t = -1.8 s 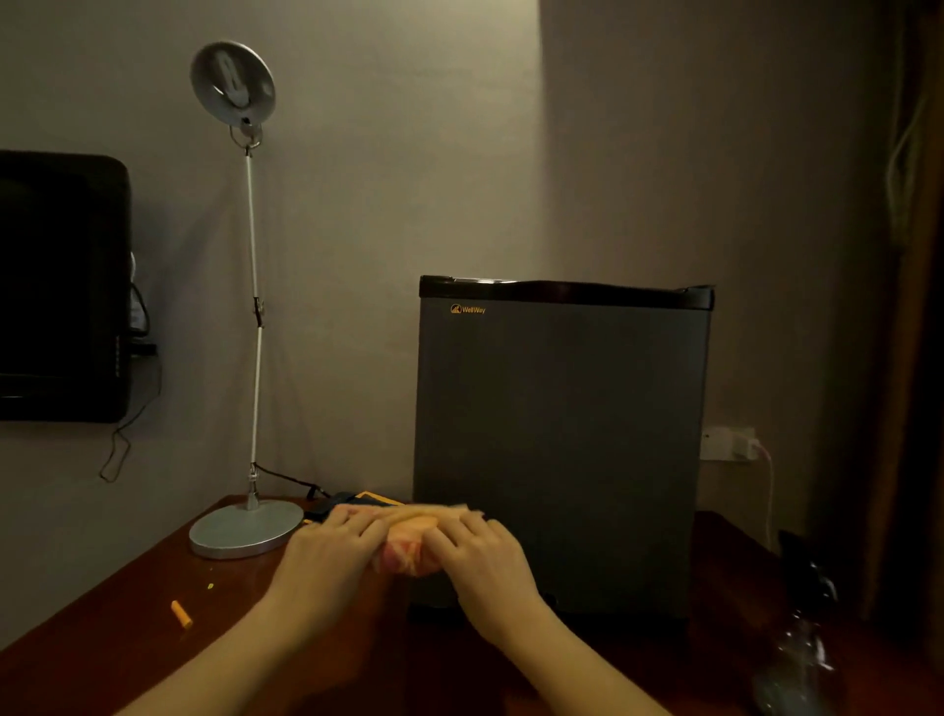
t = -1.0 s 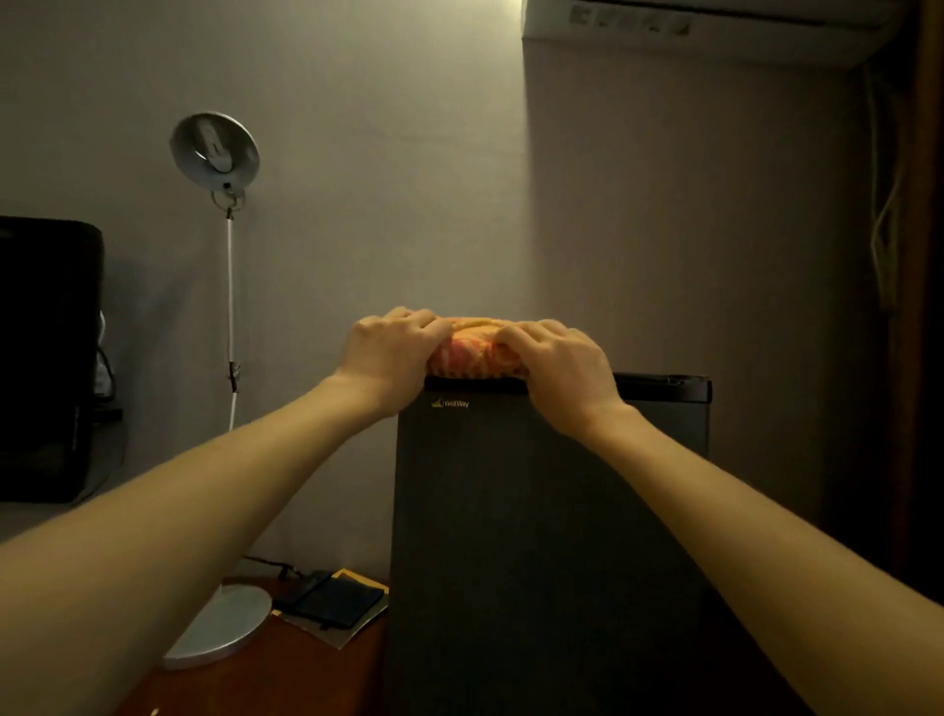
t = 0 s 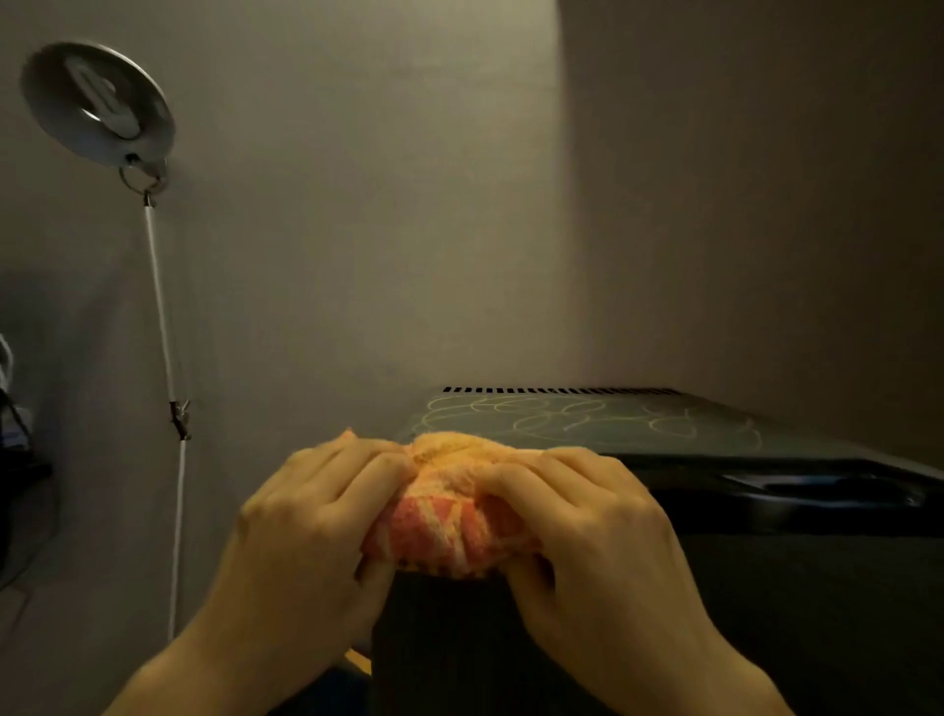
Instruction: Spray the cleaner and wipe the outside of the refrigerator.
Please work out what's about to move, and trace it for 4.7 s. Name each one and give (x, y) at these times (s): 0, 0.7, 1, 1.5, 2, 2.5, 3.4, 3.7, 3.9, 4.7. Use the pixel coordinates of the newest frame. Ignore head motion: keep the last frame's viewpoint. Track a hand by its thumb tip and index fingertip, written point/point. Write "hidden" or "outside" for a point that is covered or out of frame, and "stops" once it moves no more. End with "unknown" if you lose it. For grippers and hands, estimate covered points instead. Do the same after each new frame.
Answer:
orange and pink cloth: (450, 505) (460, 488) (556, 474) (794, 471) (493, 474) (582, 478) (771, 481) (517, 484) (506, 492) (860, 488)
left hand: (391, 533)/(418, 476) (395, 533)/(417, 478) (509, 511)/(520, 471) (768, 485)/(738, 446) (474, 515)/(482, 457) (561, 533)/(544, 455) (740, 521)/(716, 460) (477, 545)/(475, 472) (459, 569)/(468, 477) (817, 555)/(814, 487)
right hand: (495, 539)/(466, 477) (525, 524)/(471, 473) (635, 516)/(572, 464) (847, 496)/(803, 443) (512, 503)/(516, 435) (613, 482)/(602, 425) (832, 501)/(757, 461) (574, 487)/(548, 454) (558, 493)/(544, 457) (938, 527)/(860, 458)

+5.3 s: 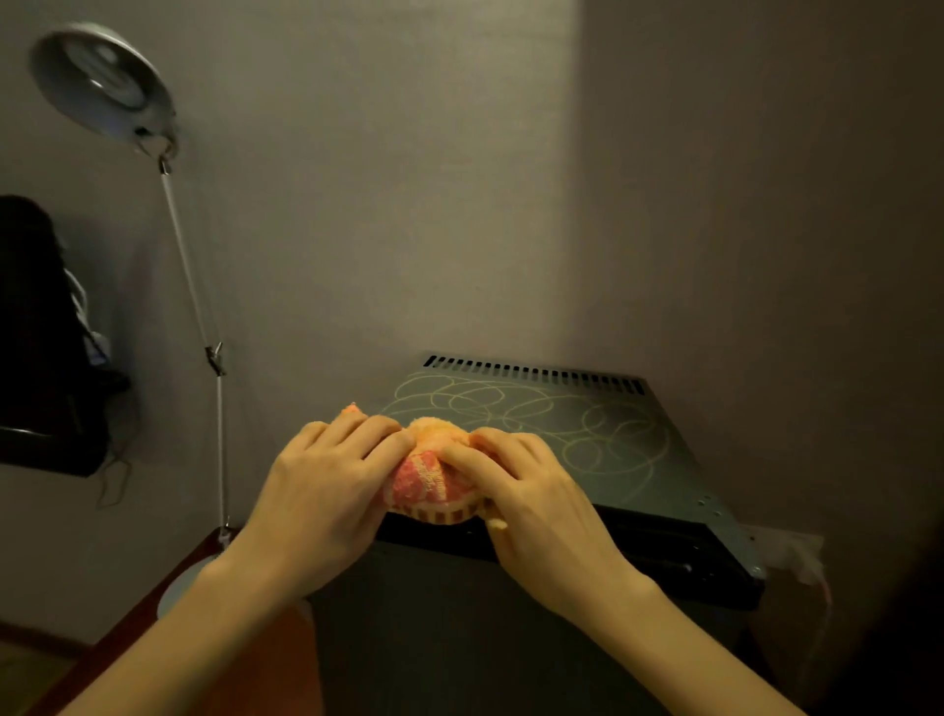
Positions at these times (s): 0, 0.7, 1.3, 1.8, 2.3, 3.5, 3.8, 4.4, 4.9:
orange and pink cloth: (432, 471) (377, 453) (384, 460) (385, 453) (396, 424) (454, 364) (440, 384) (395, 450) (456, 464)
left hand: (391, 494)/(406, 448) (340, 504)/(381, 441) (337, 486)/(370, 471) (346, 465)/(372, 460) (369, 422)/(398, 421) (429, 359)/(449, 354) (411, 383)/(432, 377) (365, 460)/(397, 440) (422, 476)/(450, 462)
right hand: (489, 515)/(441, 442) (402, 478)/(381, 435) (419, 492)/(384, 459) (434, 470)/(385, 440) (424, 423)/(410, 414) (473, 368)/(466, 356) (462, 389)/(455, 377) (433, 458)/(407, 437) (500, 480)/(466, 449)

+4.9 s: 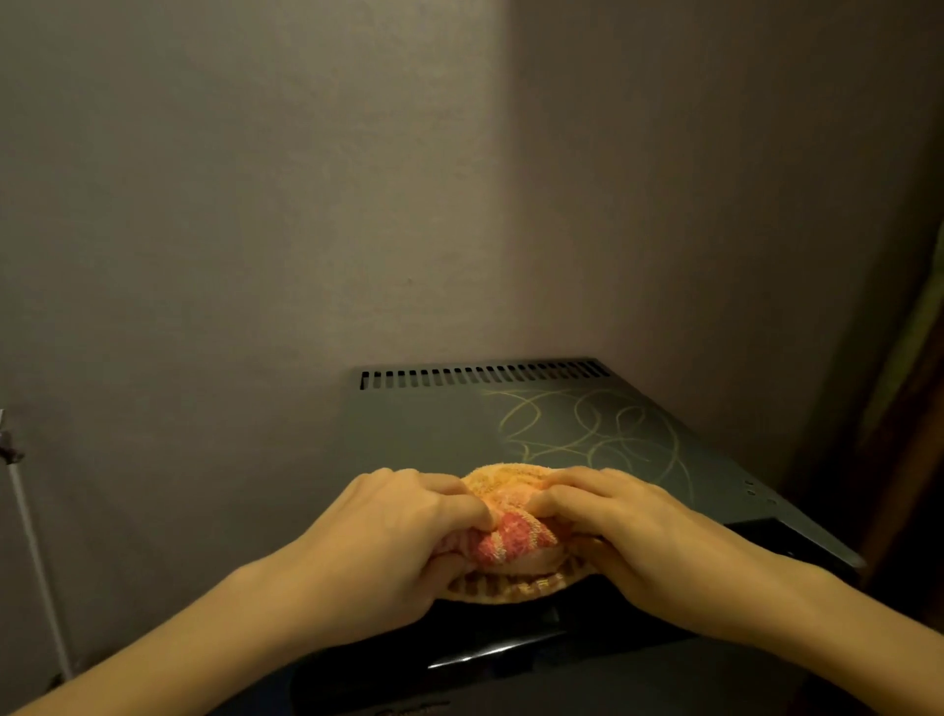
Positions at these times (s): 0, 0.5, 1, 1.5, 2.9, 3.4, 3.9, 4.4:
orange and pink cloth: (507, 533) (533, 456) (492, 378) (489, 377) (692, 506) (648, 440) (575, 369) (578, 371)
left hand: (472, 567)/(501, 532) (510, 468)/(517, 465) (467, 380)/(468, 377) (466, 375)/(478, 363) (661, 505)/(668, 480) (623, 440)/(629, 420) (560, 364)/(557, 360) (559, 370)/(557, 363)
right hand: (564, 535)/(513, 507) (566, 455)/(536, 444) (510, 377)/(493, 364) (510, 379)/(494, 365) (745, 500)/(705, 484) (684, 443)/(635, 409) (594, 369)/(572, 351) (590, 369)/(569, 354)

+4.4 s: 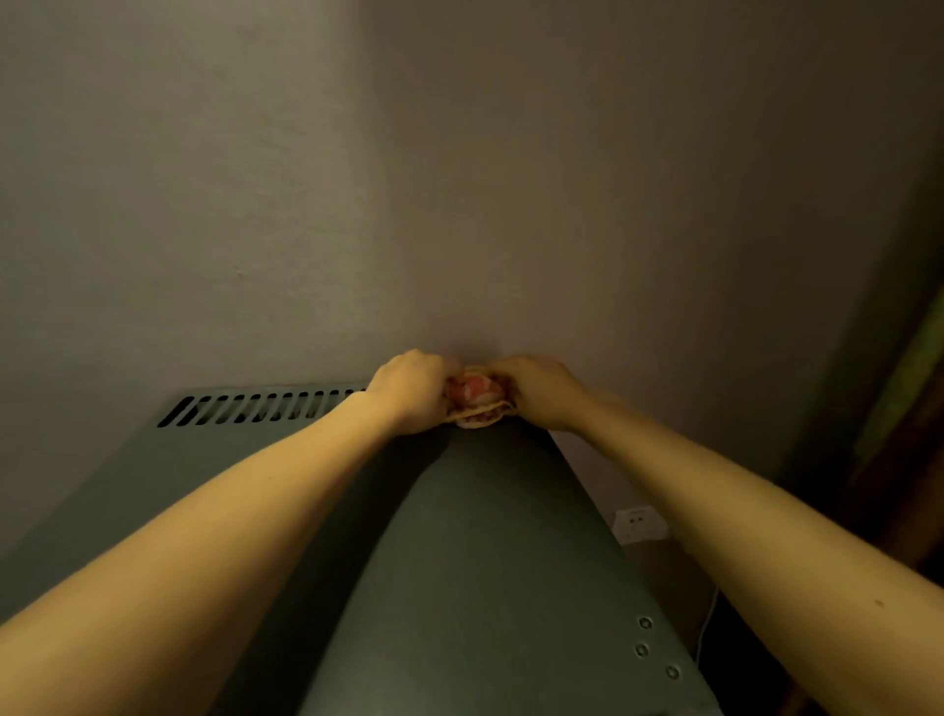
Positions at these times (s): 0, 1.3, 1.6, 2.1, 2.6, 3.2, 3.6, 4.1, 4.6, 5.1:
orange and pink cloth: (476, 397) outside outside outside outside outside (51, 526) (189, 406) (256, 400) (458, 384)
left hand: (449, 396)/(452, 385) outside outside outside outside outside outside (133, 411)/(171, 391) (228, 391)/(236, 382) (430, 379)/(440, 363)
right hand: (492, 395)/(469, 373) outside/(601, 707) outside outside outside outside (97, 498)/(95, 456) (218, 392)/(211, 368) (302, 403)/(268, 374) (475, 357)/(453, 363)

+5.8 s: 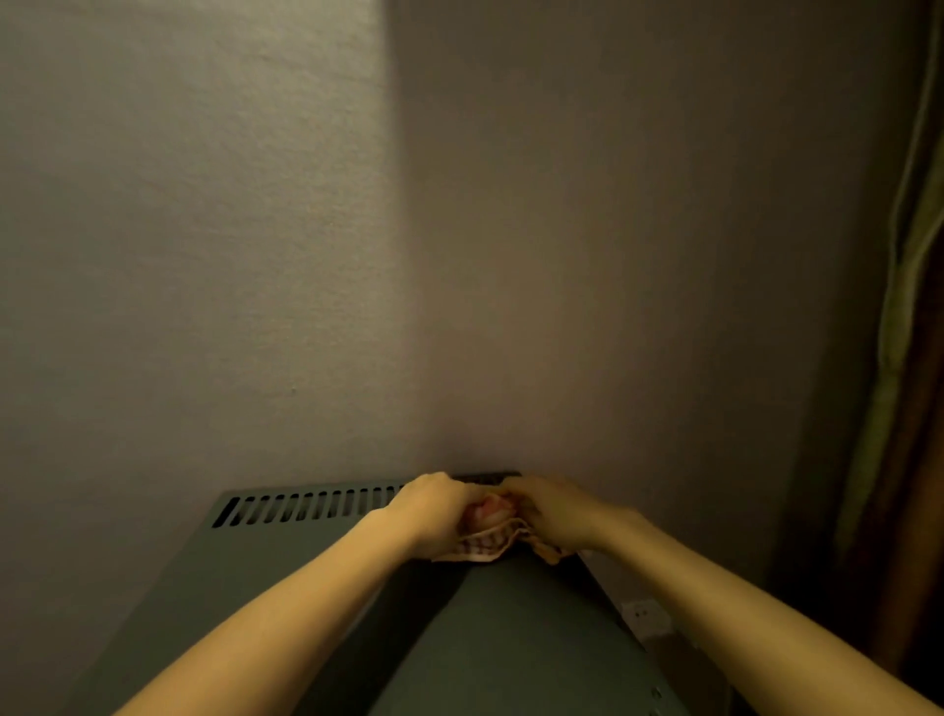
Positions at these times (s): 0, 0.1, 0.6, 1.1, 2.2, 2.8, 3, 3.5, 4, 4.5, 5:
orange and pink cloth: (490, 524) (495, 544) (337, 646) outside outside outside (22, 710) (64, 704) (140, 560) (154, 557) (166, 578)
left hand: (471, 518)/(495, 485) (476, 541)/(496, 504) (322, 678)/(331, 595) outside outside outside/(2, 662) outside/(43, 656) outside/(63, 677) (138, 555)/(124, 535) (153, 555)/(161, 521) (168, 577)/(171, 544)
right hand: (519, 508)/(498, 507) (530, 530)/(495, 517) (359, 631)/(333, 579) outside (19, 706)/(114, 627) (54, 672)/(103, 605) (111, 647)/(116, 591) (217, 632)/(166, 585) (267, 596)/(207, 558) (257, 539)/(209, 514) (232, 535)/(184, 518)

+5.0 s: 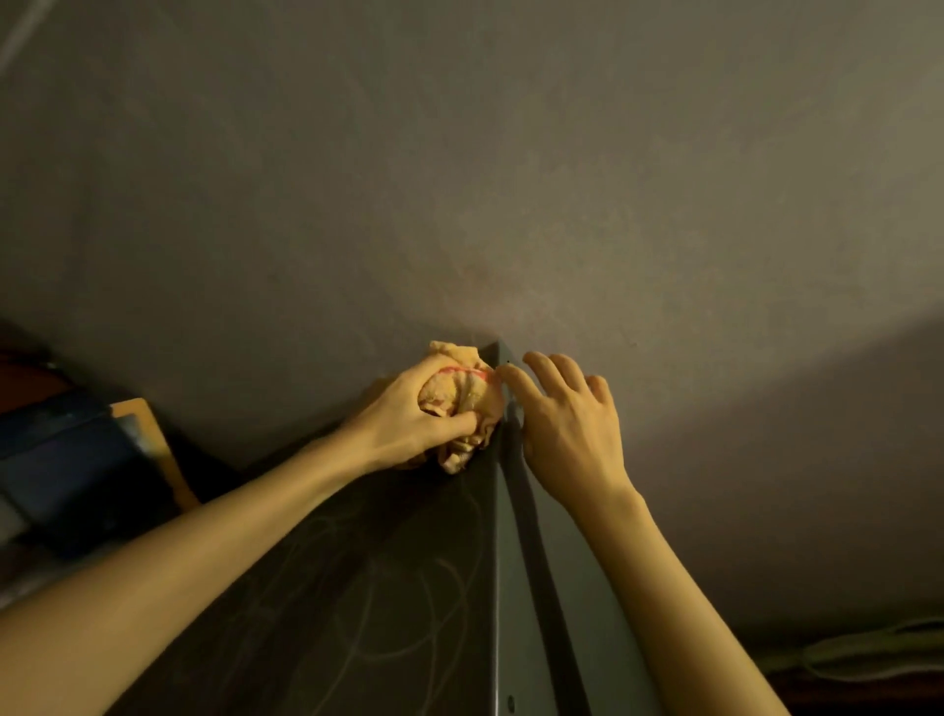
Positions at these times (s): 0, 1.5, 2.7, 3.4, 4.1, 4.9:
orange and pink cloth: (459, 403) (435, 481) (424, 513) outside (394, 402) (278, 620)
left hand: (478, 419)/(469, 370) (461, 500)/(444, 438) (448, 519)/(425, 452) outside/(325, 653) (409, 399)/(387, 369) (297, 631)/(289, 569)
right hand: (530, 431)/(508, 373) (536, 509)/(523, 433) (553, 568)/(534, 485) (542, 570)/(521, 488) (538, 441)/(517, 376) (540, 523)/(504, 448)

